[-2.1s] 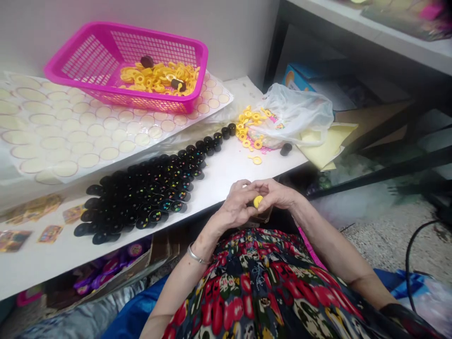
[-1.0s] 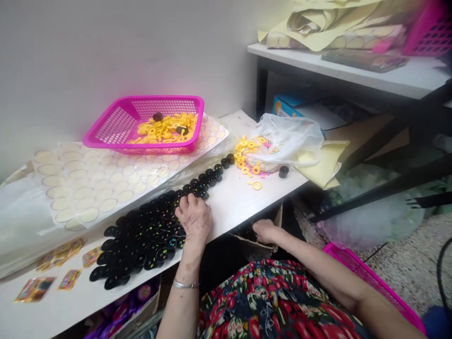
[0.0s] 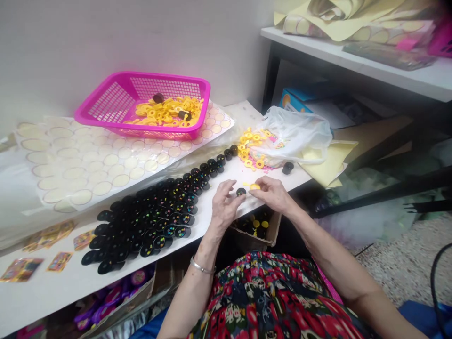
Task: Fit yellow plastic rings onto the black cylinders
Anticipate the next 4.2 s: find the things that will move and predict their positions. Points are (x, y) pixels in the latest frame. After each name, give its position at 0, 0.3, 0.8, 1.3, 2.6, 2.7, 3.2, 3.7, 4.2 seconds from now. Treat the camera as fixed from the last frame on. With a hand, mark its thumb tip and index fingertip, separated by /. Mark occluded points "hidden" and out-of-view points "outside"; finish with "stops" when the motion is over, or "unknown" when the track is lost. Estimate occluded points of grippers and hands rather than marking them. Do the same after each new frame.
yellow plastic ring: (254, 187) (248, 201) (242, 192) (241, 191) (240, 191) (240, 192) (267, 220) (290, 244) (284, 245)
black cylinder: (241, 192) (242, 193) (241, 196) (240, 195) (239, 196) (240, 197) (258, 223) (281, 243) (277, 243)
left hand: (246, 197)/(239, 183) (245, 197)/(242, 198) (239, 187)/(235, 190) (237, 187)/(233, 191) (239, 191)/(237, 192) (245, 198)/(241, 191) (268, 235)/(267, 214) (293, 258)/(299, 244) (280, 250)/(290, 244)
right hand: (251, 192)/(254, 189) (250, 195)/(247, 202) (241, 197)/(243, 193) (243, 195)/(241, 194) (242, 186)/(242, 191) (243, 187)/(244, 190) (271, 203)/(264, 212) (296, 257)/(278, 233) (286, 256)/(269, 231)

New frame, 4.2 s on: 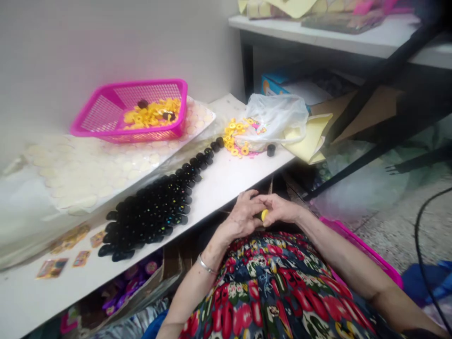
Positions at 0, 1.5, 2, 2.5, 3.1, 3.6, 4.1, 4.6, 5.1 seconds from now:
black cylinder: hidden (203, 177) (203, 177) (203, 177) (202, 177) (220, 176) stops
right hand: (265, 224)/(251, 206) (256, 167)/(253, 167) (253, 162)/(249, 160) (218, 175)/(219, 177) (244, 137)/(240, 138) (246, 166)/(245, 169) (243, 167)/(243, 170) (222, 172)/(223, 176) (222, 174)/(224, 178)

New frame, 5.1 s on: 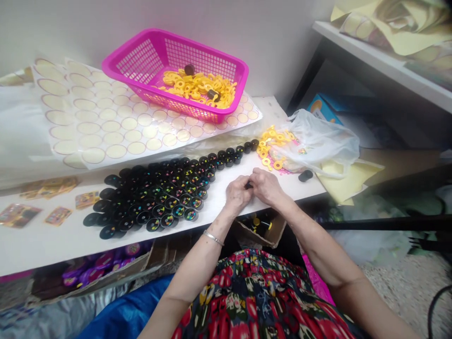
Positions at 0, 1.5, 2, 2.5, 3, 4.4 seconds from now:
yellow plastic ring: hidden (259, 155) (249, 183) (253, 180) (252, 185) (253, 185)
left hand: (253, 188)/(255, 183) (256, 190)/(253, 183) (251, 189)/(253, 186) (251, 181)/(254, 181) (252, 179)/(254, 181) (252, 175)/(248, 185)
right hand: (253, 182)/(252, 187) (256, 166)/(257, 164) (249, 186)/(249, 185) (247, 185)/(248, 175) (253, 176)/(249, 183) (254, 173)/(254, 182)

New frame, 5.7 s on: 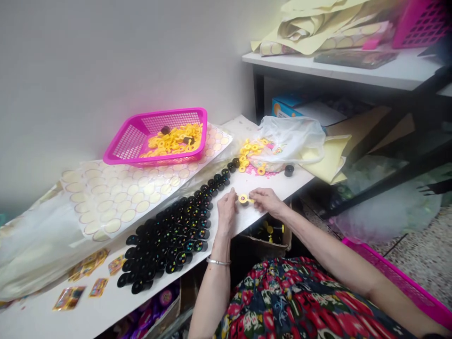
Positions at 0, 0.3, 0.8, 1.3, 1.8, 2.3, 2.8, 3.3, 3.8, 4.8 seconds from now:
black cylinder: hidden (244, 204) (244, 205) (244, 205) (244, 205) (257, 216) (277, 229) hidden hidden hidden
yellow plastic ring: (244, 199) (244, 199) (245, 201) (245, 202) (246, 201) (260, 211) (280, 226) (283, 227) (275, 226) (277, 234)
left hand: (235, 191)/(240, 199) (238, 196)/(244, 200) (239, 194)/(244, 201) (238, 192)/(243, 202) (255, 209)/(249, 200) (267, 219)/(264, 210) (281, 227)/(281, 217) (282, 231)/(284, 224) (282, 231)/(281, 223) (276, 236)/(278, 229)
right hand: (250, 195)/(250, 197) (238, 191)/(245, 199) (238, 192)/(244, 199) (237, 192)/(244, 198) (246, 191)/(245, 200) (273, 229)/(264, 207) (281, 232)/(272, 214) (279, 232)/(273, 220) (275, 238)/(266, 221) (279, 251)/(264, 227)

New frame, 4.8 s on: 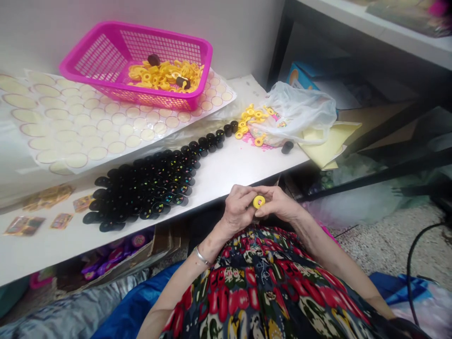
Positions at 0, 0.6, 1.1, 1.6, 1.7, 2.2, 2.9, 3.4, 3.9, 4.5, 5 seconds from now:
yellow plastic ring: (259, 202) (261, 205) (269, 213) (264, 207) (259, 205) hidden hidden hidden hidden hidden hidden
left hand: (258, 203)/(261, 197) (262, 208)/(264, 200) (269, 216)/(271, 210) (256, 210)/(263, 199) (244, 199)/(250, 184) (219, 142)/(216, 141) (238, 162)/(238, 153) (242, 168)/(239, 161) stops
right hand: (258, 216)/(248, 193) (264, 215)/(253, 195) (267, 226)/(256, 203) (258, 216)/(250, 200) (255, 212)/(248, 199) (252, 208)/(247, 207) (256, 141)/(252, 142) (243, 159)/(242, 155) (253, 148)/(252, 150) (252, 151)/(249, 155) (253, 152)/(251, 154)

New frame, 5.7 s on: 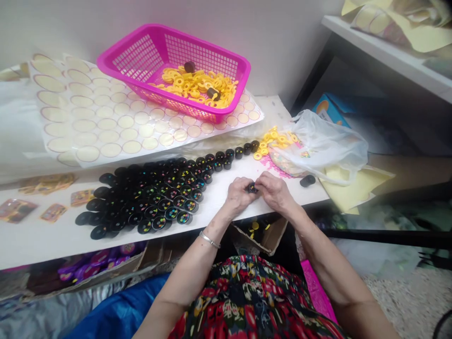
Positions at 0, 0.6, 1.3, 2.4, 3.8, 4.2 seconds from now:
right hand: (257, 185)/(254, 189) (257, 187)/(254, 190) (260, 185)/(256, 187) (273, 170)/(268, 172) (256, 186)/(255, 190) (255, 186)/(255, 191)

